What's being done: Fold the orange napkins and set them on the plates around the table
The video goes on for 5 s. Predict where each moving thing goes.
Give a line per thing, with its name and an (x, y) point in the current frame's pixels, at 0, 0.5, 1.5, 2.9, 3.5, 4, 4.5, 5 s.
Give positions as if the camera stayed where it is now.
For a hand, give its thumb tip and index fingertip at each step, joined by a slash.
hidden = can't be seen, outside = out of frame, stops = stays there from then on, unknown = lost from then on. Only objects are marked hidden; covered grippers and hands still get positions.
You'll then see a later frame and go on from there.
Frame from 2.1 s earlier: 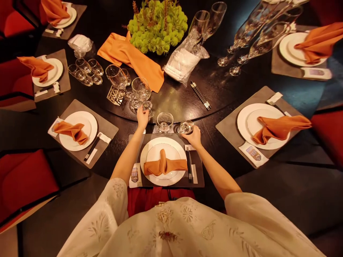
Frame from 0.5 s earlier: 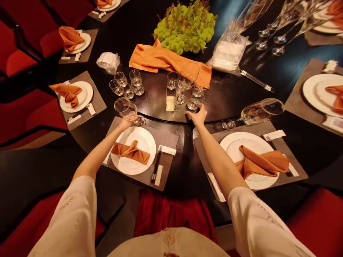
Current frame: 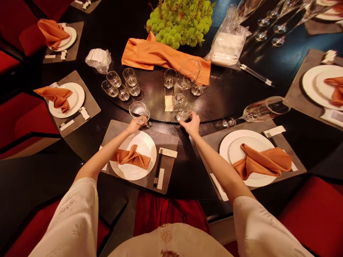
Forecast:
small glass tumbler: (182, 112) (165, 128) (171, 123) stops
small glass tumbler: (123, 93) (123, 93) (123, 93) (114, 89) (101, 91) (105, 89) stops
small glass tumbler: (133, 86) (133, 86) (133, 86) (133, 86) (133, 86) (118, 85) (99, 62) (82, 44)
stemmed wine glass: (140, 114) (141, 115) (154, 111) stops
stemmed wine glass: (188, 76) (188, 76) hidden (87, 69) stops
large dark round turntable: (180, 41) (180, 41) (180, 41) (128, 18) (133, 16) (135, 16) (107, 0) outside
left hand: (148, 121)/(147, 120) (140, 124)/(140, 118) (2, 140)/(10, 137) (81, 63)/(88, 64) (84, 60)/(89, 53) (83, 48)/(90, 46) (84, 35)/(93, 35) (90, 33)/(97, 32)
right hand: (179, 120)/(187, 112) (166, 135)/(167, 125) unknown

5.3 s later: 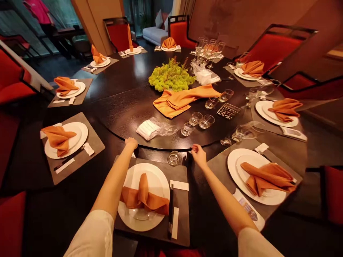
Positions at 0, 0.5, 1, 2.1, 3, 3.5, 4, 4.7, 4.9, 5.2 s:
small glass tumbler: (188, 128) (179, 131) (133, 143) (239, 131) stops
small glass tumbler: (207, 121) (207, 121) (207, 121) (180, 137) (100, 101) (178, 157) stops
small glass tumbler: (196, 119) (196, 119) (196, 119) (196, 119) (196, 119) (196, 119) (177, 127) (100, 111) (102, 117) (110, 128)
large dark round turntable: (170, 87) (165, 90) (161, 89) (160, 86) (146, 81) (162, 86) (156, 83) (146, 84) (150, 83) (156, 81)
right hand: (187, 151)/(188, 144) (167, 133)/(176, 129) (110, 141)/(118, 136) (150, 126)/(161, 128) (84, 95)/(91, 92) (135, 129)/(140, 127) (138, 109)/(147, 111) (85, 108)/(92, 105) (90, 115)/(98, 111) (107, 136)/(113, 132)

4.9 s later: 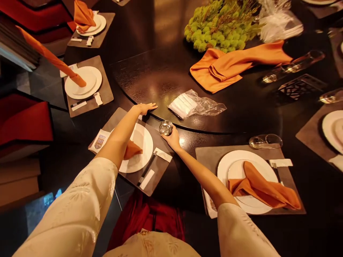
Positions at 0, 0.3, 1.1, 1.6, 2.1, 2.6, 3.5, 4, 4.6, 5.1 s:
small glass tumbler: (166, 128) (228, 135) stops
small glass tumbler: (276, 75) (276, 75) (276, 75) (253, 95) (183, 96) (146, 112) (139, 103) stops
small glass tumbler: (304, 62) (304, 62) (304, 62) (304, 62) (304, 62) (304, 62) (304, 62) (181, 82) (181, 33) (103, 45)
large dark round turntable: (220, 46) (255, 28) (223, 26) (211, 35) (193, 24) (168, 16) (181, 28) (169, 9) (168, 10) (160, 1)
left hand: (146, 114)/(158, 107) (166, 116)/(177, 110) (139, 96)/(143, 86) (118, 73)/(126, 69) (117, 69)/(123, 67) (113, 71)/(123, 61) (112, 27)/(118, 28) (112, 44)/(120, 47) (113, 30)/(122, 31) (118, 15)/(124, 12)
right hand: (163, 135)/(170, 124) (241, 148)/(237, 139) (230, 118)/(230, 121) (237, 76)/(253, 79) (162, 79)/(176, 75) (127, 102)/(140, 101) (188, 74)/(193, 76) (169, 80)/(181, 86) (162, 28)/(174, 27) (99, 47)/(109, 51)

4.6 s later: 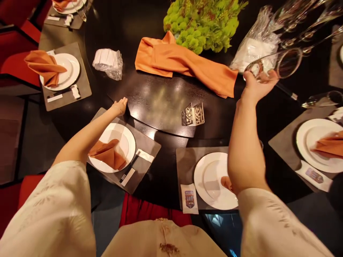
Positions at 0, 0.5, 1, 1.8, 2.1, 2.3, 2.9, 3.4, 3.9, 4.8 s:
small glass tumbler: (273, 66) (152, 136) (156, 149) (149, 137) stops
stemmed wine glass: hidden hidden hidden hidden hidden hidden outside (307, 152) (263, 153) (242, 155)
stemmed wine glass: hidden hidden hidden hidden hidden outside outside outside outside (293, 86)
large dark round turntable: (196, 44) (190, 41) (186, 38) (185, 50) (186, 50) (185, 52) (187, 45) (182, 40) (179, 42) (178, 47)
left hand: (122, 109)/(127, 99) (108, 88)/(108, 79) (186, 128)/(194, 121) (198, 136)/(200, 125) (183, 132)/(183, 121) (170, 126)/(170, 117) (177, 122)/(160, 114) (174, 121)/(156, 112) (160, 116)/(145, 106) (194, 207)/(179, 190)
right hand: (241, 75)/(263, 67) (144, 141)/(154, 133) (149, 153)/(153, 144) outside (314, 104)/(321, 103) (295, 101)/(307, 100) (275, 97)/(269, 100) (226, 146)/(226, 149) (223, 149)/(221, 150) (269, 101)/(270, 97)

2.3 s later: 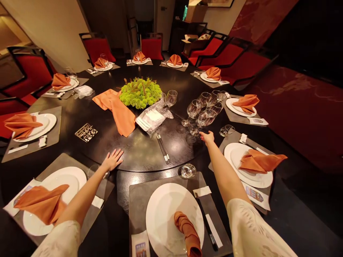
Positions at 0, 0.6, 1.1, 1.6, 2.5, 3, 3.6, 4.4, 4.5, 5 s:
stemmed wine glass: (205, 120) (191, 127) (165, 160) (165, 169) (168, 176) stops
stemmed wine glass: (214, 112) (214, 112) (214, 112) (214, 112) (195, 124) (225, 139) (232, 139) (237, 142) stops
stemmed wine glass: hidden (207, 111) (207, 111) (207, 111) (207, 111) (207, 111) (207, 111) (202, 115) (208, 111) (245, 96)
stemmed wine glass: (204, 101) (204, 101) (204, 101) (204, 101) (204, 101) (204, 101) (204, 101) (190, 114) (190, 115) (206, 96)
left hand: (122, 160)/(123, 152) (128, 156)/(115, 151) (124, 155)/(110, 149) (114, 153)/(102, 146) outside/(125, 239) outside outside (191, 121)/(185, 121) (189, 121)/(186, 123) (205, 103)/(202, 105)
right hand: (199, 132)/(207, 131) (187, 130)/(186, 133) (160, 171)/(163, 174) (161, 175)/(162, 176) (186, 134)/(187, 131) (221, 147)/(218, 149) (225, 149)/(225, 152) (200, 124)/(199, 125) (206, 119)/(206, 121) (237, 102)/(239, 105)

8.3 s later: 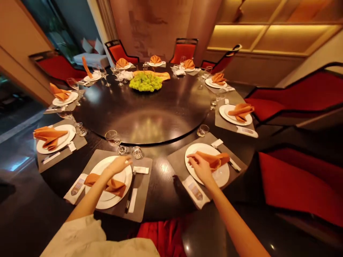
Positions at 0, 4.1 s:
large dark round turntable: (146, 93) (153, 91)
left hand: (132, 159)/(130, 157) (161, 143)/(159, 134)
right hand: (189, 158)/(187, 158) (148, 122)/(146, 121)

